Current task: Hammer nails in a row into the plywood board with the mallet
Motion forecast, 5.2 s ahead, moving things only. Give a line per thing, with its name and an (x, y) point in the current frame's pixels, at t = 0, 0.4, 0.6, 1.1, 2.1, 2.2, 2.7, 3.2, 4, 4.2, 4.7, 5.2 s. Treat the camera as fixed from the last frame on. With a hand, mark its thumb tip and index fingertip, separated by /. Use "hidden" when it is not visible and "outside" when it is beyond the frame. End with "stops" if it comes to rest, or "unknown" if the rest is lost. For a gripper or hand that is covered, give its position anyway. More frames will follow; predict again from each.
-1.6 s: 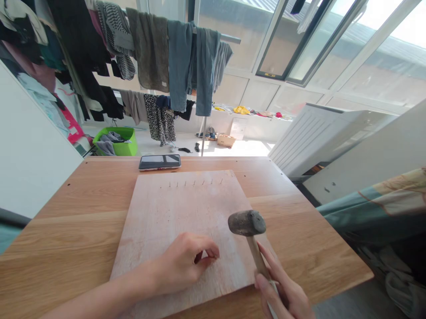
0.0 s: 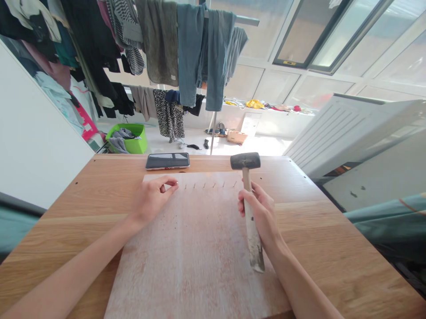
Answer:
rubber mallet with white handle: (248, 197) (216, 223) (208, 244) (215, 231) (227, 233) stops
bunch of small metal nails: (204, 185) (204, 185) (204, 185) (204, 185) (204, 185) (204, 185) (204, 185) (195, 176) (192, 183) (192, 184) (193, 182) (196, 182)
left hand: (177, 186)/(177, 186) (179, 183)/(176, 183) (178, 179)/(173, 179) (183, 184)/(178, 183) (190, 186)/(190, 181) (189, 186)/(189, 181) (187, 184)/(190, 182) (199, 175)/(198, 176) (196, 186)/(197, 182) (197, 187)/(199, 182) (200, 185)/(200, 179) (199, 184)/(201, 179)
right hand: (242, 190)/(240, 192) (213, 242)/(216, 234) (218, 259)/(223, 256) (221, 241)/(217, 238) (227, 217)/(231, 216) (230, 203)/(231, 199) (236, 176)/(230, 164) (234, 180)/(228, 169) (226, 180)/(216, 173) (221, 183)/(212, 174) (219, 183)/(211, 175) (210, 183)/(203, 186)

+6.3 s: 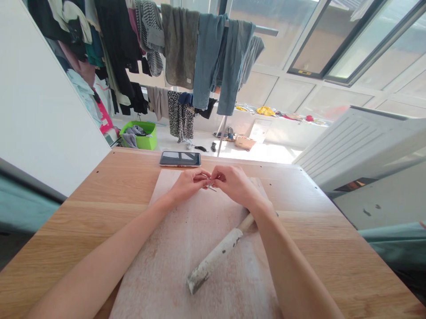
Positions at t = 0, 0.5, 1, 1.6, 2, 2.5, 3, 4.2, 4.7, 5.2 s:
left hand: (216, 183)/(212, 180) (213, 183)/(213, 178) (212, 184)/(214, 181) (210, 177)/(208, 174) (210, 180)/(211, 178) (209, 182)/(212, 178) (208, 184)/(214, 184) stops
right hand: (216, 180)/(214, 185) (215, 178)/(209, 181) (214, 179)/(206, 180) (216, 175)/(213, 177) (217, 190)/(210, 188) (215, 189)/(211, 188) (214, 185)/(210, 183) (212, 182)/(206, 185) (211, 182)/(206, 186) (211, 184)/(201, 186)

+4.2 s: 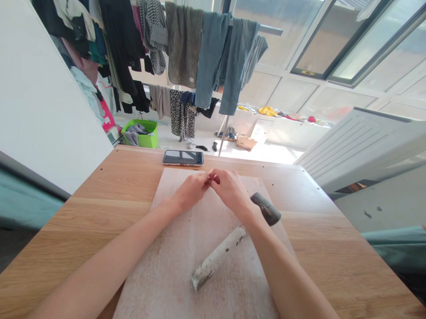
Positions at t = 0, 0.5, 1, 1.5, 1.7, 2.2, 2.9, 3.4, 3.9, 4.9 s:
bunch of small metal nails: (211, 179) (210, 181) (208, 182) (209, 182) (209, 183) (210, 186) (209, 184) (210, 190) (208, 202) (205, 206)
left hand: (209, 183)/(216, 179) (211, 185)/(216, 181) (210, 186)/(215, 184) (210, 188)/(213, 186) (210, 189)/(214, 187) (210, 191)/(216, 191) (210, 191)/(214, 190) (212, 200)/(216, 192) (208, 183)/(207, 175) (207, 183)/(206, 176)
right hand: (215, 181)/(209, 184) (214, 181)/(209, 184) (214, 183)/(204, 185) (216, 185)/(207, 189) (215, 186)/(208, 192) (219, 189)/(211, 195) (215, 187)/(211, 193) (218, 194)/(212, 199) (214, 205)/(206, 212) (210, 208)/(204, 214)

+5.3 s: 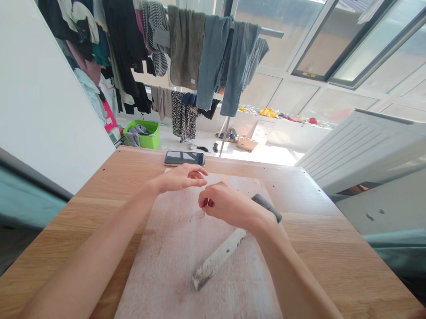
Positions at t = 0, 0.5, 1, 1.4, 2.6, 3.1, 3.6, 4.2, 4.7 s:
rubber mallet with white handle: (240, 234) (240, 234) (240, 234) (240, 234) (240, 234) (240, 234) (240, 234) (253, 246) (258, 231)
plywood board: (210, 237) (210, 237) (210, 237) (210, 237) (125, 230) (160, 234) (207, 243) (214, 244) (214, 244)
bunch of small metal nails: (205, 207) (200, 209) (207, 223) stops
left hand: (208, 184)/(208, 178) (208, 185)/(208, 178) (212, 171)/(211, 169) (169, 256)/(180, 248) (26, 240)/(28, 225) (66, 256)/(74, 242) (177, 246)/(181, 219) (203, 235)/(209, 231) (207, 228)/(206, 231)
right hand: (212, 208)/(206, 215) (211, 206)/(207, 215) (219, 195)/(214, 204) (291, 219)/(290, 216) unknown

